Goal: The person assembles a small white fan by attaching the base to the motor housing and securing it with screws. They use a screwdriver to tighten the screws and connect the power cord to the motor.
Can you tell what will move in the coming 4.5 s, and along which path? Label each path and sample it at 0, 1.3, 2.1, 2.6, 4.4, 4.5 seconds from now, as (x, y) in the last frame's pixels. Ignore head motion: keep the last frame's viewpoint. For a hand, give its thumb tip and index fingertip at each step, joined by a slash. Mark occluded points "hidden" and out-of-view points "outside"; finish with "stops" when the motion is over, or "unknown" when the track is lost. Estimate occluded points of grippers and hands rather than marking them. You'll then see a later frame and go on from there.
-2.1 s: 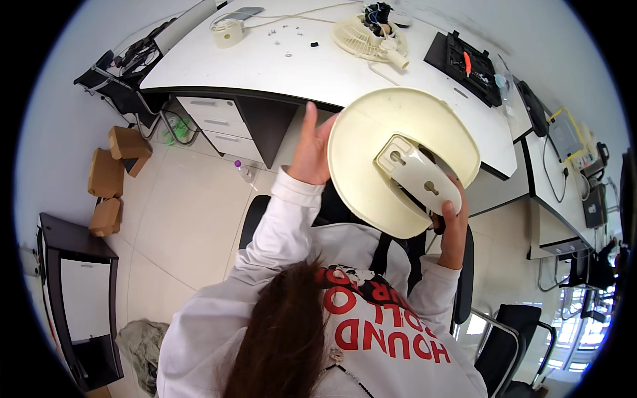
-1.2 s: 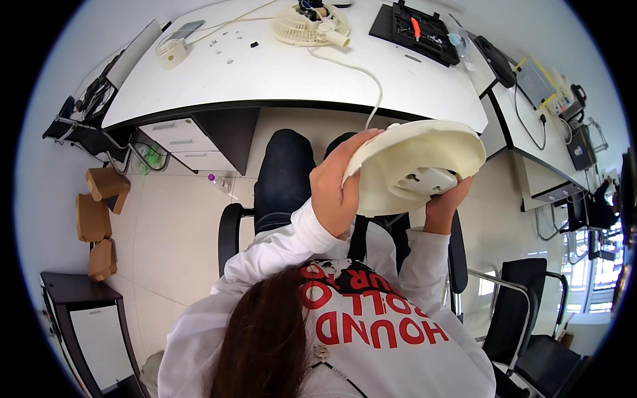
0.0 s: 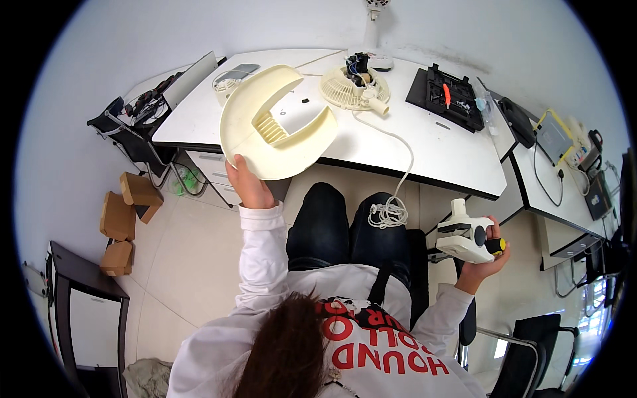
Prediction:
cream round fan base: (273, 127) (215, 116) (225, 121) stops
white fan clamp: (465, 238) (450, 240) (413, 240) (378, 249) (353, 235) (353, 236)
black and yellow screwdriver: (495, 246) (483, 240) (457, 237) (421, 247) (435, 276) (435, 275)
left hand: (237, 155)/(237, 145) (202, 120)/(197, 138) (343, 185)/(345, 157) (369, 279)/(371, 230) (342, 240)/(362, 243) (343, 240)/(362, 244)
right hand: (507, 243)/(492, 217) (496, 233)/(477, 212) (478, 220)/(448, 201) (447, 233)/(406, 222) (500, 276)/(465, 276) (501, 276)/(466, 277)

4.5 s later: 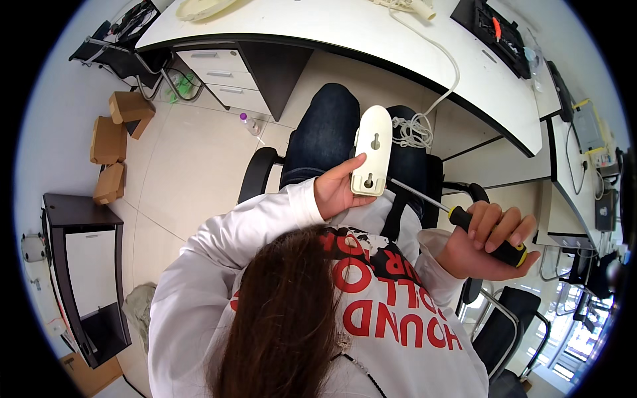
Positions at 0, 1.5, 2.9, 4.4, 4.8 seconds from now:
white fan clamp: (372, 151) (388, 184) stops
black and yellow screwdriver: (476, 230) (441, 233) (443, 198) (421, 191) (425, 210)
left hand: (360, 154)/(381, 163) (383, 178)/(376, 192) stops
right hand: (542, 258)/(512, 245) (503, 252)/(427, 233) (500, 187)/(438, 213) (408, 191)/(409, 184) (416, 212)/(414, 203)

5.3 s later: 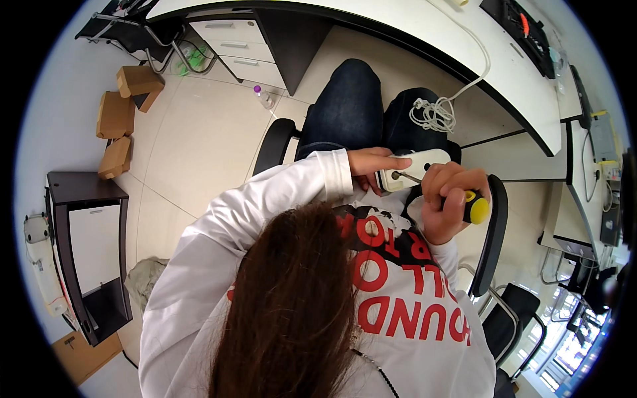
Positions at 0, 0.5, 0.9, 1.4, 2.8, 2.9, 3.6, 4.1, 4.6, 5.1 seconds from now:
black and yellow screwdriver: (458, 199) (458, 198) (465, 198) (467, 194) (460, 189) (464, 184) (465, 191) (461, 176) stops
right hand: (445, 192)/(448, 185) (451, 184)/(447, 185) (463, 180)/(460, 183) (483, 179)/(471, 181) (474, 193)/(479, 166) (475, 182)/(491, 162) (487, 197)/(489, 171) (486, 194)/(490, 159) (476, 180)/(486, 163) (465, 189)/(488, 162)

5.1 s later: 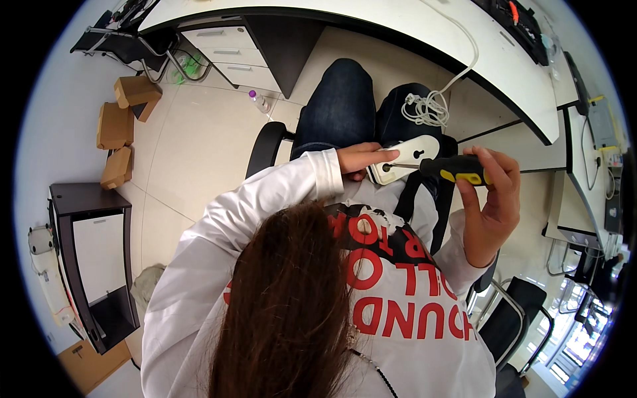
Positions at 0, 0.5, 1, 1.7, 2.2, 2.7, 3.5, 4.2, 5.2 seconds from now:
white fan clamp: (403, 160) (411, 159) (402, 153) (401, 151) (400, 148) (391, 118) (360, 86) stops
black and yellow screwdriver: (451, 169) (483, 169) (462, 170) (457, 167) (458, 165) (461, 154) (350, 62) (387, 62) (372, 62)
left hand: (399, 151)/(387, 167) (390, 139)/(391, 164) (378, 142)/(384, 157) (375, 138)/(389, 147) (375, 139)/(389, 146) (357, 111)/(376, 115) (330, 88)/(345, 90) (327, 94)/(338, 93) (329, 92)/(345, 91)
right hand: (455, 182)/(477, 152) (503, 165)/(522, 149) (471, 188)/(497, 158) (463, 185)/(482, 163) (456, 183)/(498, 137) (449, 186)/(500, 126) (371, 84)/(365, 12) (401, 76)/(408, 32) (402, 99)/(380, 50)

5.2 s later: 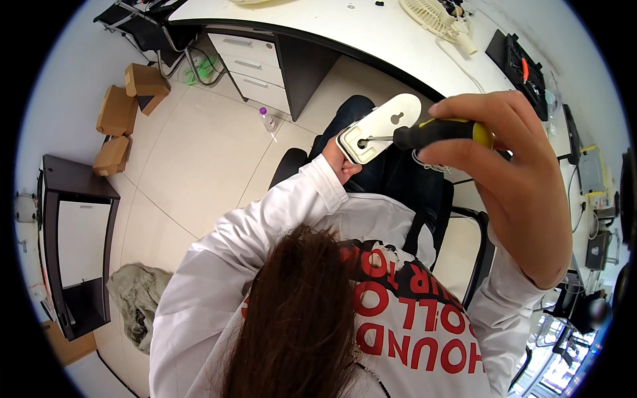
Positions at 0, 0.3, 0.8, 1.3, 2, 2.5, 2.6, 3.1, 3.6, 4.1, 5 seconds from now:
black and yellow screwdriver: (438, 135) (442, 143) (440, 148) (439, 149) (445, 148) (440, 142) (439, 133) (438, 153) (438, 149) (439, 144) (436, 152)
left hand: (352, 129)/(367, 130) (352, 131)/(368, 131) (362, 135)/(379, 138) (360, 135)/(376, 138) (359, 135)/(376, 139) (363, 136)/(381, 141) stops
right hand: (452, 167)/(450, 131) (453, 155)/(465, 123) (451, 164)/(454, 130) (455, 165)/(448, 144) (453, 168)/(464, 138) (450, 163)/(441, 133) (454, 155)/(451, 127) (443, 177)/(444, 144) (447, 172)/(441, 135) (447, 172)/(436, 139) (449, 182)/(452, 163)

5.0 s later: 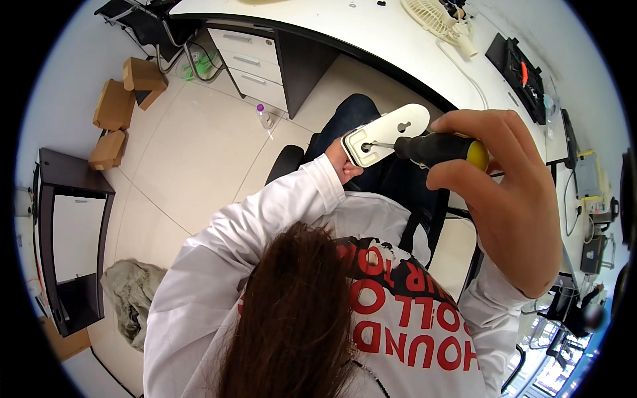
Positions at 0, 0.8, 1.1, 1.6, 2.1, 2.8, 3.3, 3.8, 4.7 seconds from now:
black and yellow screwdriver: (436, 150) (438, 150) (439, 148) (438, 131) (443, 124) (447, 139) (448, 149) (441, 160) (450, 144)
right hand: (449, 180)/(452, 161) (447, 174)/(451, 138) (460, 161)/(457, 140) (461, 148)/(461, 121) (461, 146)/(462, 121) (455, 152)/(465, 123) (477, 172)/(465, 153) (452, 181)/(457, 139) (478, 162)/(467, 148)

